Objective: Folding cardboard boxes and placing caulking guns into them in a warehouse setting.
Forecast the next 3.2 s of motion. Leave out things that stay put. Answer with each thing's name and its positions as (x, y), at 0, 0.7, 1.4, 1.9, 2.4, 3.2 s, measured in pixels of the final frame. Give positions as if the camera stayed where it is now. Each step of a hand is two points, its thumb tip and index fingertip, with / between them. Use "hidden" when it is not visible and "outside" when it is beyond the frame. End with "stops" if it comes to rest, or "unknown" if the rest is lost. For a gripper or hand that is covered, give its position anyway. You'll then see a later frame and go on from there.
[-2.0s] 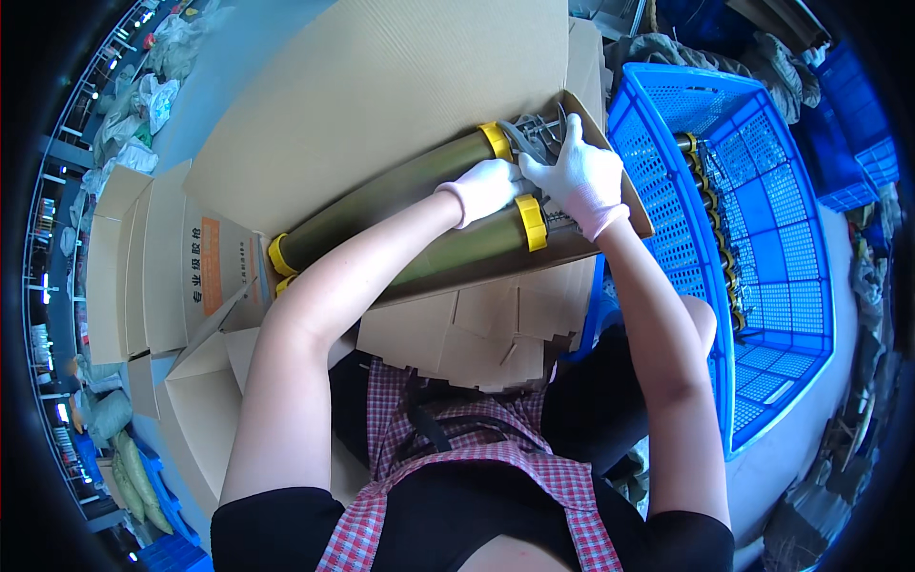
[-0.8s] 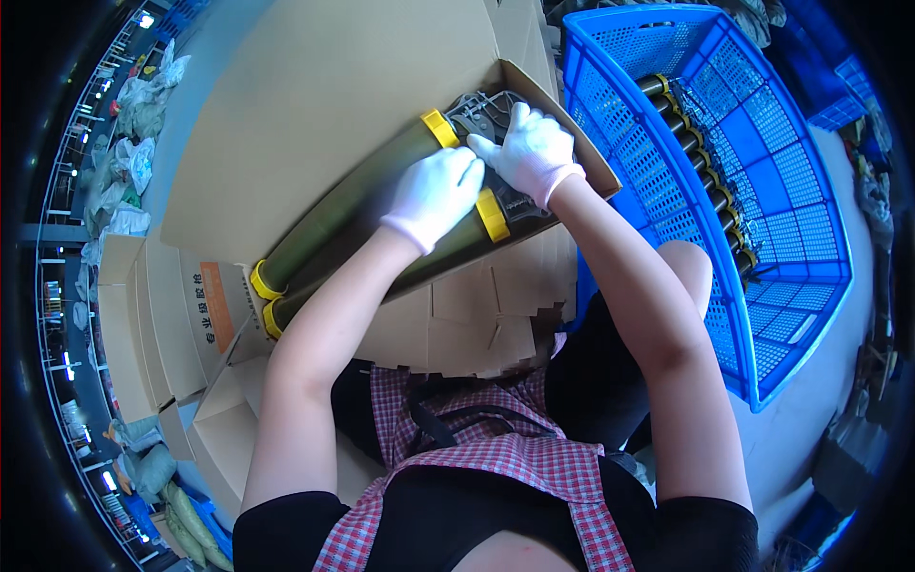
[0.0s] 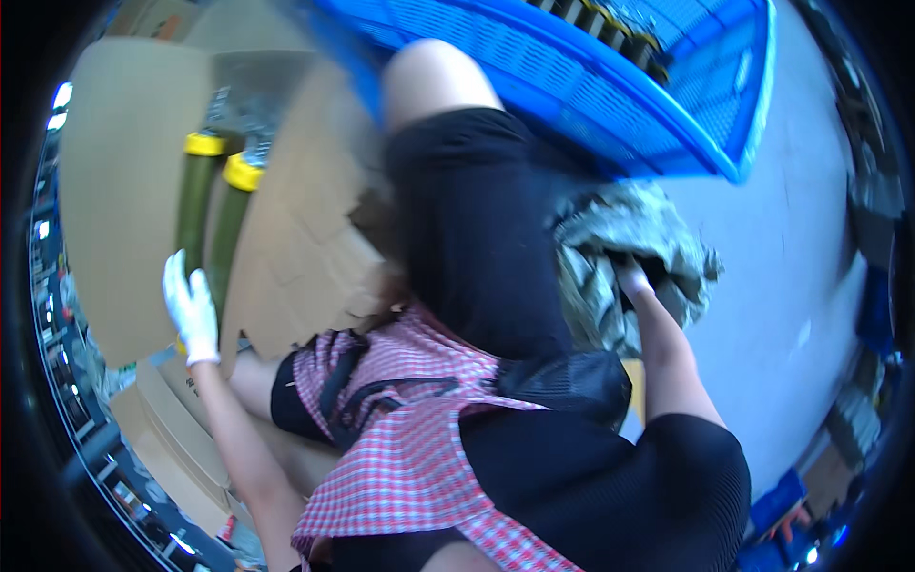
long folded cardboard box with lid: (214, 200) (214, 200) (214, 200) (214, 200) (213, 235) (224, 246)
green caulking gun with yellow caps: (194, 200) (219, 205) (219, 205) (219, 205) hidden hidden
black plastic nozzles: hidden (719, 282) (218, 270) (255, 152) hidden hidden
left hand: (192, 274)/(177, 254) (480, 315)/(471, 236) (238, 275)/(194, 264) (270, 185)/(267, 174) (213, 336)/(212, 338) (234, 345)/(210, 332)
right hand: (612, 261)/(618, 247) (747, 330)/(725, 297) (212, 261)/(197, 255) (243, 170)/(272, 138) outside (388, 45)/(365, 21)

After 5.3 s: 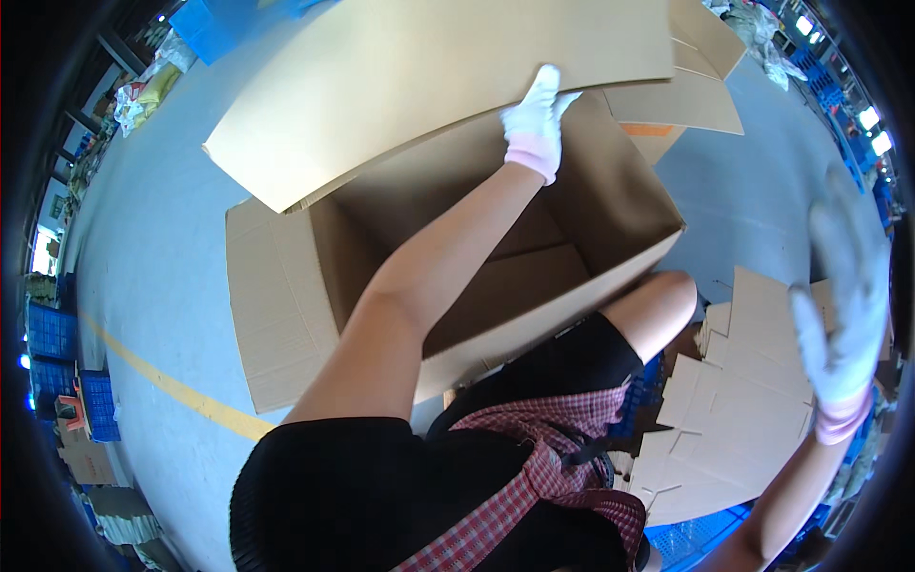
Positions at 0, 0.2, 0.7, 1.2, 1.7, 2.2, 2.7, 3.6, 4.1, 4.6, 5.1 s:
long folded cardboard box with lid: (443, 79) (526, 88) (521, 205) (554, 220) (564, 238) (564, 238) hidden hidden hidden hidden hidden
flat die-cut cardboard box blank: (751, 386) (751, 386) (751, 386) (751, 386) (751, 386) (751, 386) (771, 491) (804, 427) (805, 419) (808, 442) (756, 430)
left hand: (583, 76)/(579, 71) (590, 131)/(584, 121) (556, 236)/(557, 236) (528, 219)/(526, 225) (502, 226)/(497, 226) (684, 205)/(694, 209) (733, 424)/(737, 441) (810, 343)/(809, 324) (817, 339)/(813, 325) (827, 370)/(827, 361) (742, 387)/(744, 384)
right hand: (805, 262)/(810, 167) (808, 379)/(826, 336) (742, 467)/(750, 451) (737, 448)/(741, 431) (724, 423)/(757, 428) (620, 464)/(662, 446) outside (729, 477)/(747, 486) (737, 477)/(743, 484) (730, 518)/(736, 528) (712, 501)/(720, 496)

